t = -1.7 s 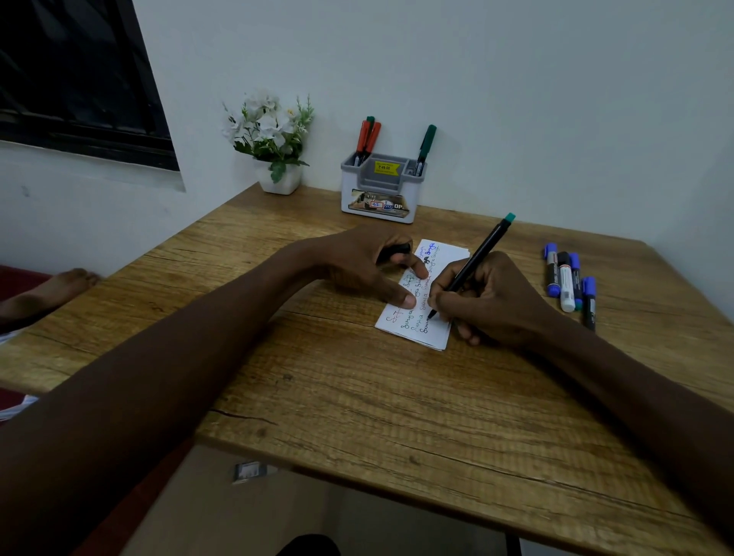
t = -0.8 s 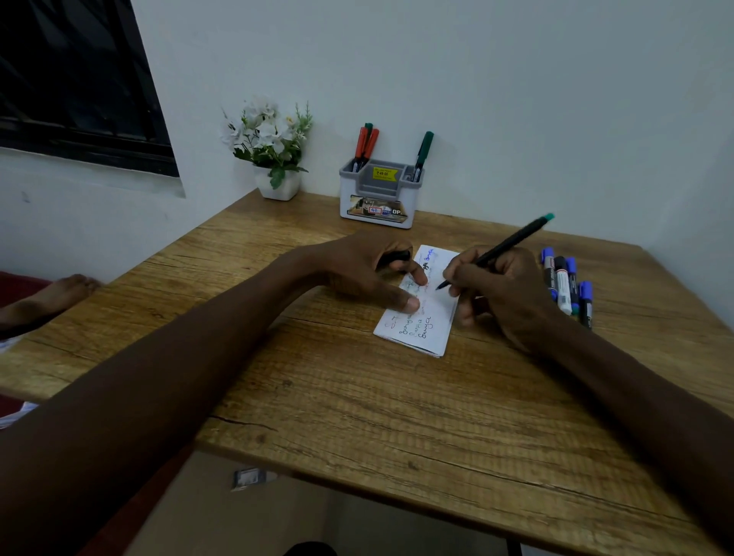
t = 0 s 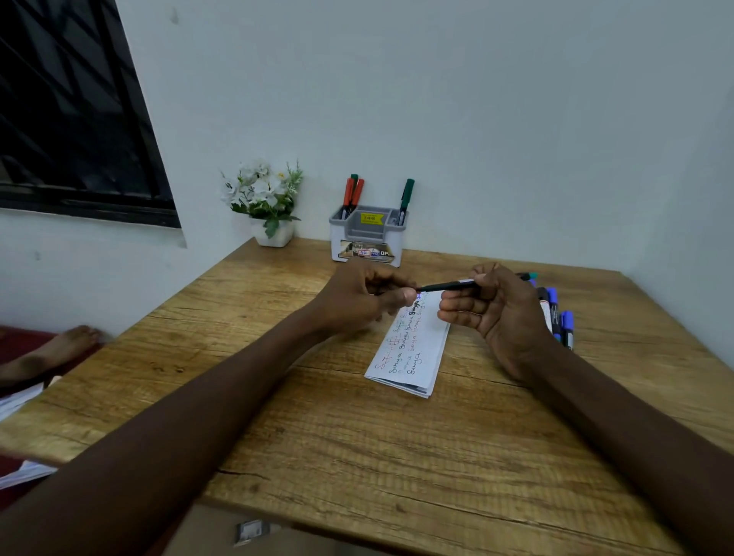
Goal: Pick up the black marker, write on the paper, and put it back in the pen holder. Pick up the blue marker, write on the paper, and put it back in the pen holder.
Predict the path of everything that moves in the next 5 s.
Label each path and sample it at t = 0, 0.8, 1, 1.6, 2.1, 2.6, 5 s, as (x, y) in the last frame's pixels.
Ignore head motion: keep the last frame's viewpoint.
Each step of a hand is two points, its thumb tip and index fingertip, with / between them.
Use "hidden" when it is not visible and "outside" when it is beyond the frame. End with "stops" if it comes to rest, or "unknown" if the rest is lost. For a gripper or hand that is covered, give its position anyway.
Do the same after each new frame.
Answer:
black marker: (470, 284) (425, 291) (429, 278) (377, 200) (390, 204) (397, 203) (398, 202)
slim blue marker: (568, 329) (568, 329) (568, 329) (568, 329) (568, 329) (568, 329) (596, 344)
left hand: (408, 294)/(414, 287) (409, 286)/(407, 275) (404, 271)/(403, 265) (371, 199)/(366, 189) (396, 200)/(387, 193) (397, 202)/(389, 183) (566, 317)/(606, 333)
right hand: (473, 278)/(462, 284) (431, 293)/(428, 293) (435, 287)/(436, 275) (427, 305)/(433, 282) (425, 306)/(425, 293) (426, 306)/(426, 296) (456, 316)/(457, 298)

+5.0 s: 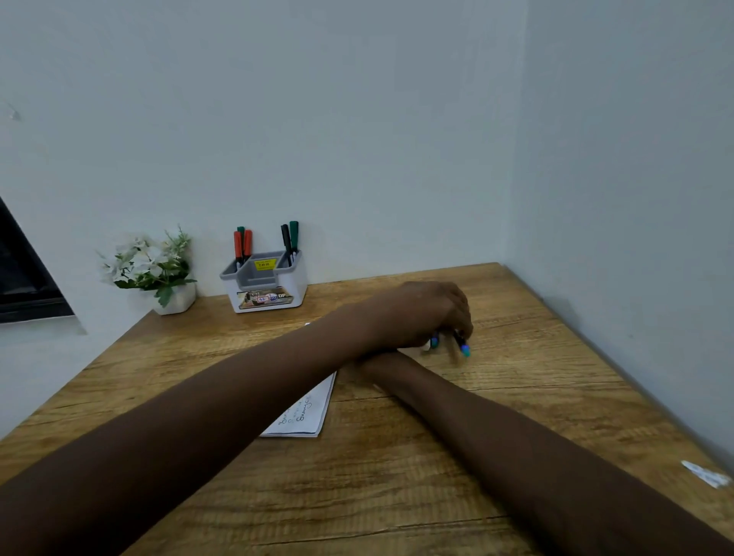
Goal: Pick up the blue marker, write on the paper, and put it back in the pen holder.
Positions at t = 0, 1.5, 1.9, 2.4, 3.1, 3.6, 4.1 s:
slim blue marker: (459, 338) (347, 324) (347, 330) (335, 339) (335, 337) (335, 335) (337, 331)
left hand: (432, 320)/(465, 326) (311, 326)/(313, 348) (303, 368)/(312, 348) stops
right hand: (340, 343)/(346, 324) (326, 298)/(322, 344) (317, 360)/(318, 359) (313, 375)/(316, 379) (312, 372)/(316, 377) (312, 368)/(317, 374) (315, 363)/(321, 369)

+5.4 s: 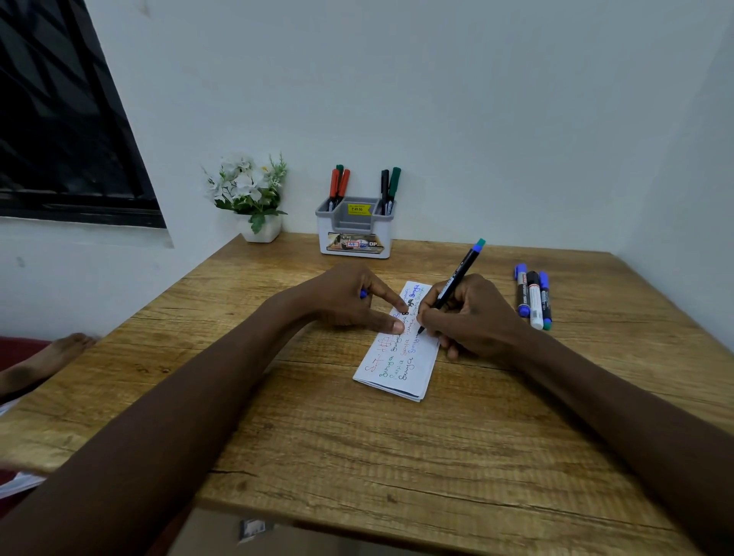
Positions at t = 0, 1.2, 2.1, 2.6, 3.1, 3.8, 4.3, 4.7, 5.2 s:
slim blue marker: (453, 284) (455, 273) (443, 271) (388, 233) (311, 184) (328, 191) stops
slim blue marker: (545, 299) (545, 299) (545, 299) (545, 299) (545, 299) (545, 299) (545, 299) (545, 299) (543, 318)
left hand: (401, 324)/(408, 307) (408, 283)/(412, 281) (419, 273)/(420, 259) (367, 217)/(368, 211) (305, 175)/(304, 171) (334, 202)/(322, 194) (450, 215)/(450, 208) (532, 268)/(552, 270) (524, 288)/(557, 305)
right hand: (425, 313)/(426, 320) (465, 264)/(460, 271) (438, 271)/(433, 268) (427, 277)/(428, 254) (416, 290)/(416, 271) (413, 295)/(414, 277) (412, 298)/(413, 281) (418, 300)/(422, 293) (426, 303)/(433, 295)

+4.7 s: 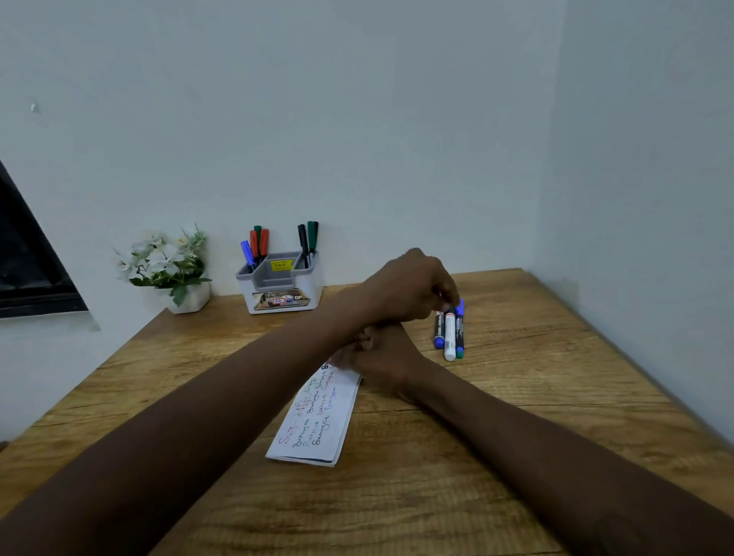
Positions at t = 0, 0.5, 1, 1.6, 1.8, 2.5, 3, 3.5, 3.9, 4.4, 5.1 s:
slim blue marker: (460, 329) (460, 344) (452, 333) (343, 306) (336, 320) (370, 333) (380, 326) (362, 335) (359, 339) (361, 335) (361, 331)
left hand: (437, 301)/(455, 300) (436, 320)/(469, 330) (433, 316)/(457, 327) (335, 315)/(344, 298) (335, 326)/(346, 313) (347, 333)/(339, 350) (317, 374)/(330, 351) (315, 390)/(329, 356) stops
right hand: (331, 353)/(338, 343) (342, 353)/(355, 342) (341, 353)/(355, 344) (339, 331)/(339, 318) (345, 314)/(346, 324) (346, 302)/(351, 354) (340, 345)/(339, 340) (333, 370)/(337, 374) (331, 375)/(336, 375) (335, 371)/(340, 372) (336, 364)/(340, 370)

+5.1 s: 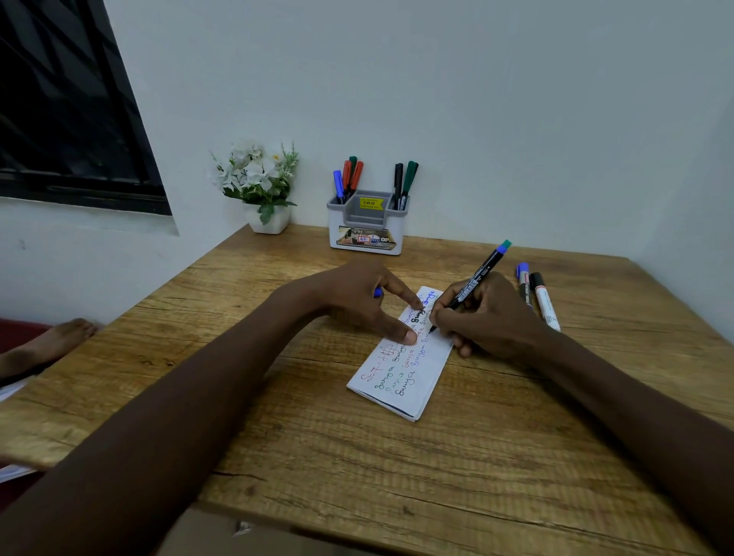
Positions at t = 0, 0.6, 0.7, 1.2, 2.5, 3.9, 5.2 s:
slim blue marker: (473, 284) (471, 282) (472, 282) (483, 274) (454, 280) (372, 169) (385, 168)
left hand: (415, 328)/(428, 300) (413, 331)/(425, 302) (413, 331)/(425, 301) (413, 332)/(423, 303) (418, 295)/(426, 281) (344, 170)/(335, 160) (373, 151)/(370, 150)
right hand: (436, 312)/(438, 319) (437, 311)/(438, 317) (437, 310)/(437, 315) (443, 301)/(443, 305) (454, 282)/(455, 284) (434, 299)/(436, 285) (433, 300)/(432, 294)

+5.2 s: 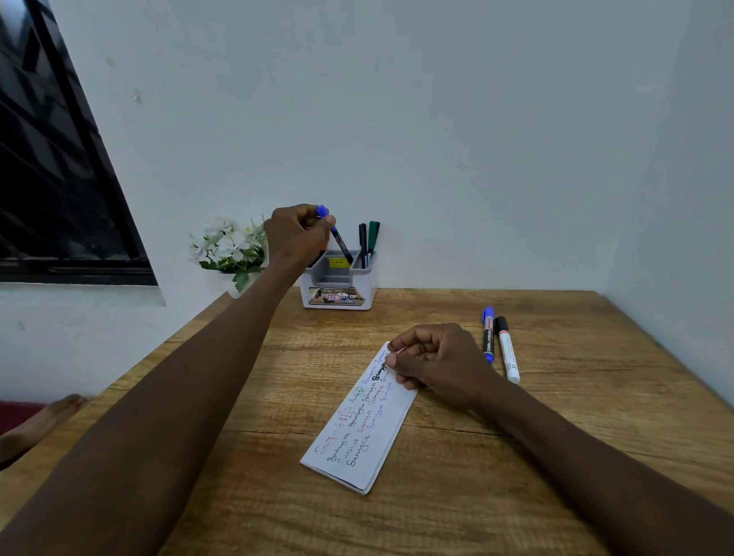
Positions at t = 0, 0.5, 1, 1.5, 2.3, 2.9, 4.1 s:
slim blue marker: (336, 236) (347, 225) (368, 239) stops
thick blue marker: (489, 334) (489, 334) (489, 334) (489, 334) (489, 334) (485, 319) (448, 330)
left hand: (330, 219)/(328, 218) (342, 203)/(338, 203) (372, 237)/(363, 234) (358, 244)/(350, 235) (465, 317)/(497, 315) (454, 311)/(478, 312) (415, 334)/(411, 349)
right hand: (390, 358)/(391, 351) (390, 358)/(391, 350) (389, 358)/(392, 350) (389, 360)/(391, 352) (392, 362)/(390, 364) (394, 364)/(391, 364) (419, 310)/(415, 355)

